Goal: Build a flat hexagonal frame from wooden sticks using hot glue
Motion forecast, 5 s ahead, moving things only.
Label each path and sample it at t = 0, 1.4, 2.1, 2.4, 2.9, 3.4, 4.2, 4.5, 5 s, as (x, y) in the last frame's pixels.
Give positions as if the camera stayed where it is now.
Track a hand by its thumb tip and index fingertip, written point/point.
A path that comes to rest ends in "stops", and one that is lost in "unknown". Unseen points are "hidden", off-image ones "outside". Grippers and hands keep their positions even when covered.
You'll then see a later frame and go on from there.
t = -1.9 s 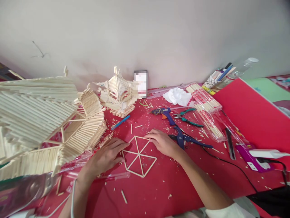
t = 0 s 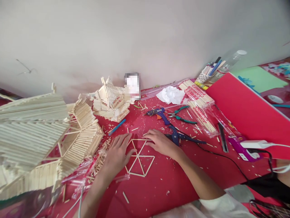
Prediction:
blue marker pen: (117, 127) (117, 127) (117, 127) (117, 127) hidden hidden (160, 137) (158, 132) (158, 139)
long thin wooden stick: (144, 140) (152, 142) stops
left hand: (134, 148)/(134, 134) (142, 148)/(142, 139) stops
right hand: (146, 143)/(141, 139) (170, 120)/(167, 120) (147, 126)/(145, 127) (119, 132)/(116, 134) (112, 132)/(111, 133) (146, 124)/(147, 120) (155, 133)/(150, 134) (152, 136)/(149, 136) (151, 141)/(152, 141)

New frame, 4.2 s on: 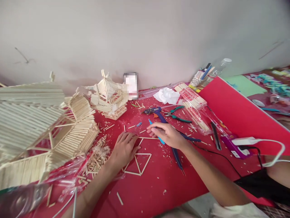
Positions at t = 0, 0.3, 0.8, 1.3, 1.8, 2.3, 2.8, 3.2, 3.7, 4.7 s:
blue marker pen: (156, 132) (155, 128) (154, 136) (154, 136) (154, 135) (158, 133) (162, 129) (163, 126) (156, 129) (127, 123)
translucent blue pen cap: (139, 124) (139, 124) (139, 124) (139, 124) (139, 124) (139, 124) (139, 124) (141, 126) (144, 129) hidden
left hand: (139, 146)/(140, 137) (139, 146)/(139, 137) (139, 145)/(139, 137) (139, 145)/(139, 137) (139, 145)/(139, 137) (139, 146)/(139, 137) (135, 130)/(136, 127) (138, 124)/(140, 123) (141, 130)/(146, 129) (123, 126)/(124, 128)
right hand: (152, 128)/(147, 130) (149, 132)/(145, 133) (147, 138)/(149, 138) (147, 138)/(148, 138) (147, 137)/(149, 139) (149, 134)/(150, 135) (156, 129)/(156, 129) (159, 127)/(159, 126) (157, 128)/(155, 129) (161, 125)/(160, 121)

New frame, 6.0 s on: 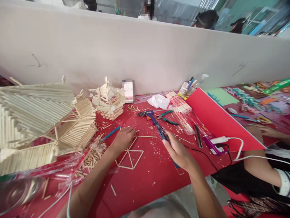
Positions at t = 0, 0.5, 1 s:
long thin wooden stick: (145, 137) (144, 129) (144, 129)
dark blue-handled cutting pliers: (165, 138) (147, 150) (142, 150)
right hand: (163, 140)/(161, 130) (147, 148)/(146, 142) (140, 143)/(140, 141)

